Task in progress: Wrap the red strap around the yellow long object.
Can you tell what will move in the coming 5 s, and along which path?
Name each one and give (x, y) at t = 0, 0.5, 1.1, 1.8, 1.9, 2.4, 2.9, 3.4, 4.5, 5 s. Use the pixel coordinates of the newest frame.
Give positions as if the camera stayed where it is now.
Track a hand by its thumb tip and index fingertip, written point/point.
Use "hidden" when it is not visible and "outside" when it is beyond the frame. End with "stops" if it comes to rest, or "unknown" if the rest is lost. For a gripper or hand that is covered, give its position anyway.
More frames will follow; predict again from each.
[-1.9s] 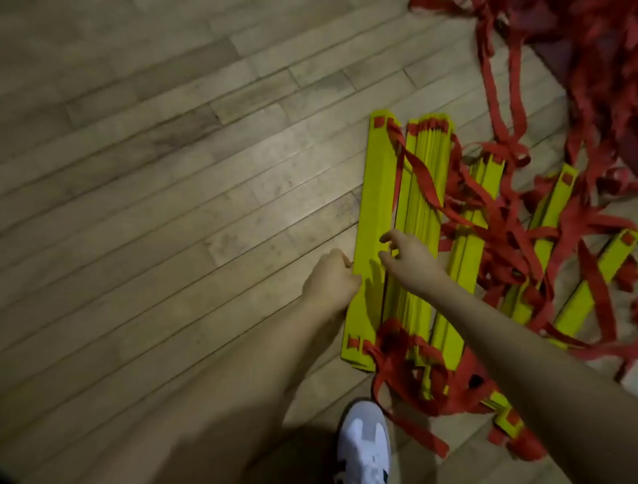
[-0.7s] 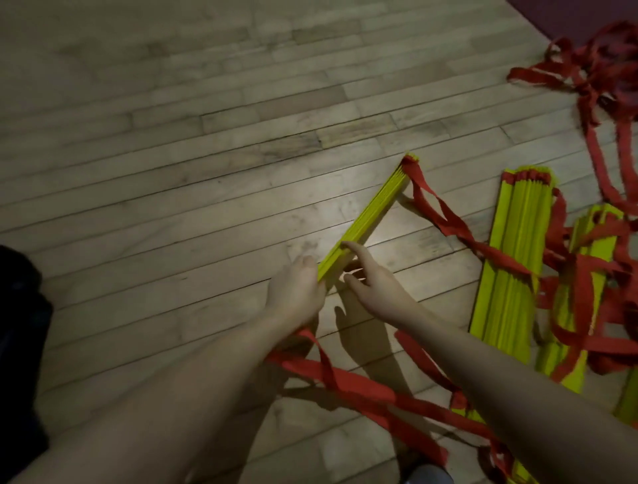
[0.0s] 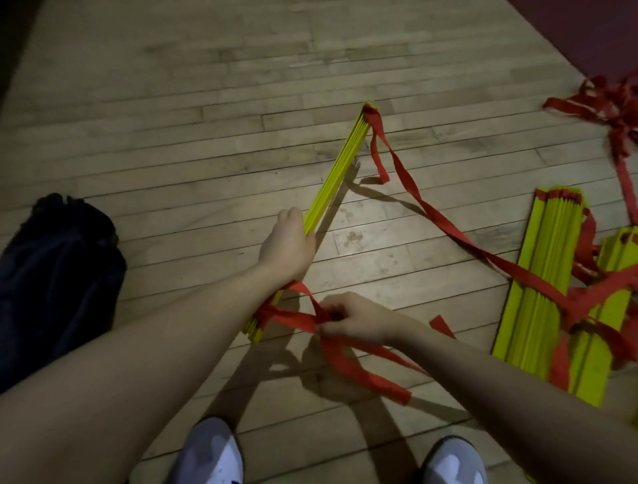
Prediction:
bundle of yellow slats: (314, 220) (302, 240) (314, 280) (305, 288) (305, 287) (333, 271) (324, 278) (315, 293) stops
red strap: (334, 327) (335, 277) (346, 281) (353, 279) (355, 277) (365, 256) (385, 251) (380, 272) (389, 274) (368, 252)
left hand: (311, 228)/(303, 224) (300, 247)/(291, 244) (334, 292)/(309, 281) (274, 308)/(279, 293) (276, 308)/(278, 292) (348, 290)/(330, 262) (328, 280)/(331, 268) (320, 299)/(322, 283) (329, 289)/(324, 264) (326, 297)/(329, 267)
right hand: (312, 328)/(315, 331) (334, 282)/(336, 290) (345, 279)/(350, 289) (359, 277)/(341, 240) (362, 273)/(340, 241) (365, 269)/(361, 264) (376, 262)/(392, 245) (373, 268)/(400, 223) (368, 270)/(373, 216) (352, 240)/(359, 240)

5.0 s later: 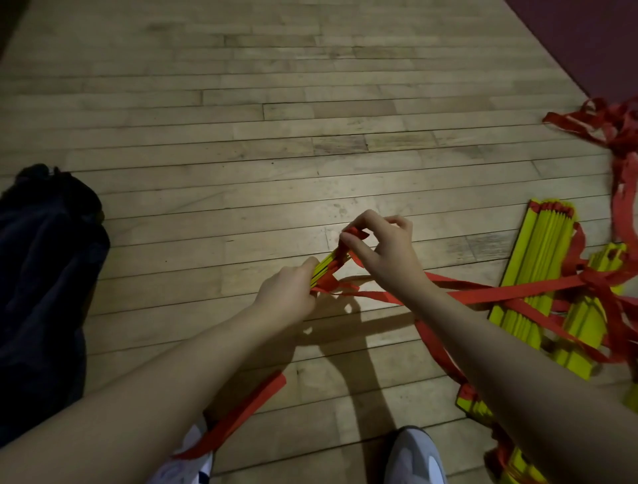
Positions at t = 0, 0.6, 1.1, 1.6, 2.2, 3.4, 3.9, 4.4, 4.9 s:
bundle of yellow slats: (304, 281) (296, 279) (289, 274) (286, 284) (287, 287) (282, 299) (266, 313) (269, 314) (275, 317)
red strap: (354, 239) (356, 245) (345, 267) (346, 254) (342, 249) (348, 282) (341, 284) (347, 303) (319, 266)
left hand: (312, 290)/(317, 259) (301, 282)/(302, 260) (309, 269)/(302, 271) (319, 282)/(315, 262) (334, 261)/(314, 260) (322, 284)/(314, 243) (323, 282)/(311, 250) (319, 286)/(304, 258) (319, 295)/(316, 267)
right hand: (342, 233)/(349, 233) (352, 242)/(356, 245) (323, 291)/(341, 273) (347, 253)/(356, 257) (347, 250)/(351, 254) (334, 254)/(326, 272) (331, 260)/(323, 273) (330, 261)/(338, 281) (325, 261)/(332, 272)

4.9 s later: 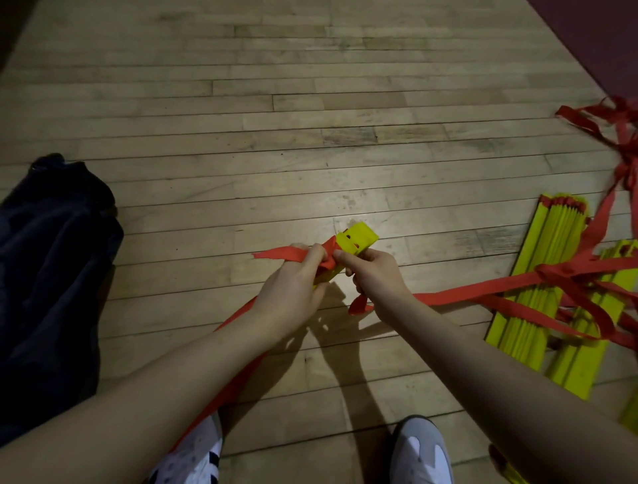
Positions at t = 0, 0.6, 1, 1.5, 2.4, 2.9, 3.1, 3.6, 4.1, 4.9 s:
bundle of yellow slats: (284, 304) (284, 308) (272, 311) (273, 284) (287, 270) (318, 219) (311, 224) (339, 228) (318, 257) (316, 275)
red strap: (329, 254) (325, 259) (325, 257) (329, 239) (350, 214) (380, 186) (375, 191) (416, 180) (393, 206) (381, 218)
left hand: (328, 283)/(326, 256) (294, 260)/(295, 247) (327, 265)/(319, 275) (322, 245)/(300, 244) (333, 250)/(315, 223) (361, 194)/(342, 170) (350, 201)/(334, 175) (386, 205)/(370, 171) (361, 243)/(359, 216) (360, 265)/(343, 211)
right hand: (335, 250)/(342, 261) (337, 253)/(343, 263) (338, 250)/(340, 259) (333, 252)/(331, 266) (344, 234)/(340, 248) (372, 214)/(369, 214) (364, 219)/(364, 216) (410, 202)/(402, 212) (386, 224)/(378, 242) (360, 234)/(365, 248)

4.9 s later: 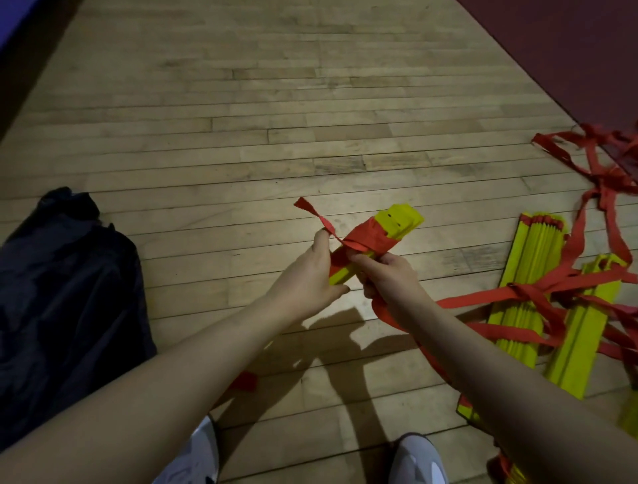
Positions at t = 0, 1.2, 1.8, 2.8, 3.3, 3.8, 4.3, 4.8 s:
bundle of yellow slats: (309, 294) (298, 296) (327, 264) (326, 282) (321, 282) (315, 271) (322, 258) (347, 251)
red strap: (367, 239) (347, 256) (370, 234) (385, 255) (348, 255) (342, 257) (356, 246) (386, 244)
black drawstring bag: (72, 309) (72, 309) (72, 309) (72, 309) (61, 359) (38, 363) (45, 364) (52, 365)
left hand: (349, 284)/(333, 234) (304, 298)/(311, 268) (343, 267)/(338, 236) (310, 284)/(304, 262) (213, 340)/(212, 319) (190, 317)/(183, 325) (168, 294)/(173, 277) (188, 274)/(189, 268)
right hand: (348, 254)/(353, 267) (348, 277)/(349, 282) (364, 253)/(367, 261) (324, 281)/(323, 271) (244, 333)/(227, 310) (241, 314)/(232, 286) (251, 279)/(234, 258) (280, 273)/(261, 252)

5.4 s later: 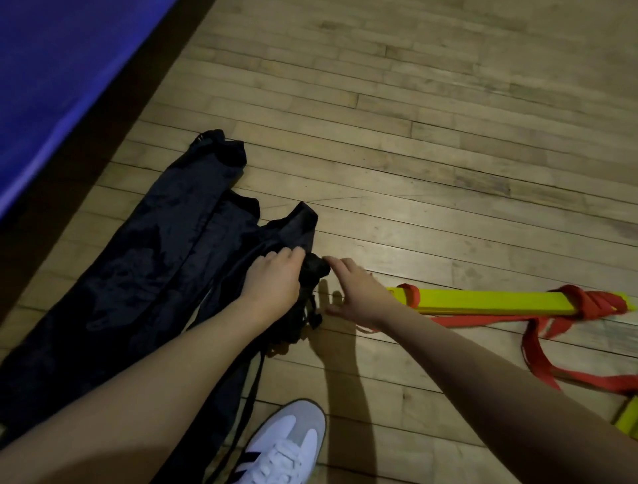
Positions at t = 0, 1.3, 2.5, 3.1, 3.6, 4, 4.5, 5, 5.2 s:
bundle of yellow slats: (498, 302) (498, 302) (481, 300) (467, 301) (522, 299) (529, 301) (545, 314) (490, 304) (489, 304)
red strap: (573, 304) (573, 304) (611, 316) (588, 305) outside outside outside outside outside
black drawstring bag: (179, 304) (152, 262) hidden (272, 242) stops
left hand: (294, 268)/(298, 254) (291, 222)/(288, 202) (521, 307)/(524, 289) (493, 309)/(497, 287) (520, 310)/(526, 284) (520, 308)/(532, 281) (534, 330)/(541, 299) (502, 304)/(516, 280) (503, 300)/(525, 281)
right hand: (322, 307)/(323, 252) (318, 234)/(316, 216) (534, 316)/(563, 326) (525, 316)/(541, 316) (555, 318)/(556, 308) (589, 313)/(586, 320) (634, 325)/(633, 314) (622, 318)/(615, 335) (624, 316)/(622, 342)

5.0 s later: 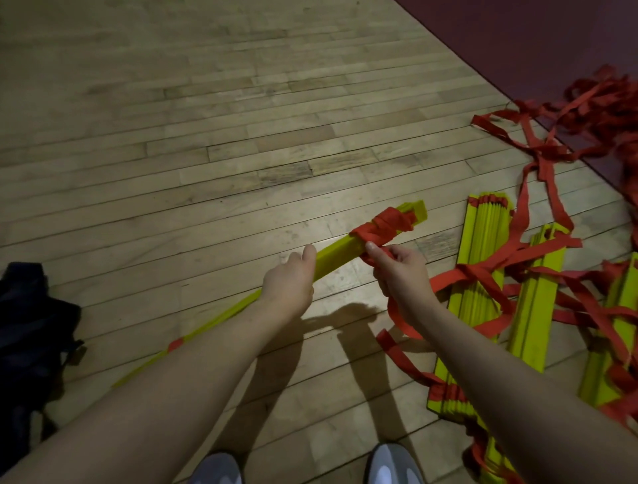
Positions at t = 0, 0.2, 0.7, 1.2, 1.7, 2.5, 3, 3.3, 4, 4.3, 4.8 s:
bundle of yellow slats: (284, 284) (285, 284) (303, 282) (303, 281) (313, 289) (310, 286) (315, 296) (312, 295) (309, 297) (313, 295) (296, 296)
red strap: (377, 234) (386, 235) (380, 232) (369, 229) (365, 253) (361, 262) (382, 265) (378, 261) (368, 268) (380, 264) (370, 269)
left hand: (302, 277)/(306, 250) (304, 272)/(314, 247) (343, 267)/(333, 253) (338, 270)/(329, 246) (347, 288)/(333, 261) (345, 285)/(339, 254) (350, 292)/(346, 273) (337, 287)/(338, 266) (335, 292)/(337, 271) (350, 294)/(343, 258) (337, 280)/(334, 264)
right hand: (369, 245)/(372, 260) (376, 241)/(380, 262) (376, 245)/(369, 260) (365, 237)/(362, 255) (359, 280)/(357, 287) (357, 301)/(349, 308) (368, 291)/(362, 295) (363, 283)/(357, 295) (360, 312)/(357, 309) (356, 299)/(354, 301) (351, 308)/(349, 307)

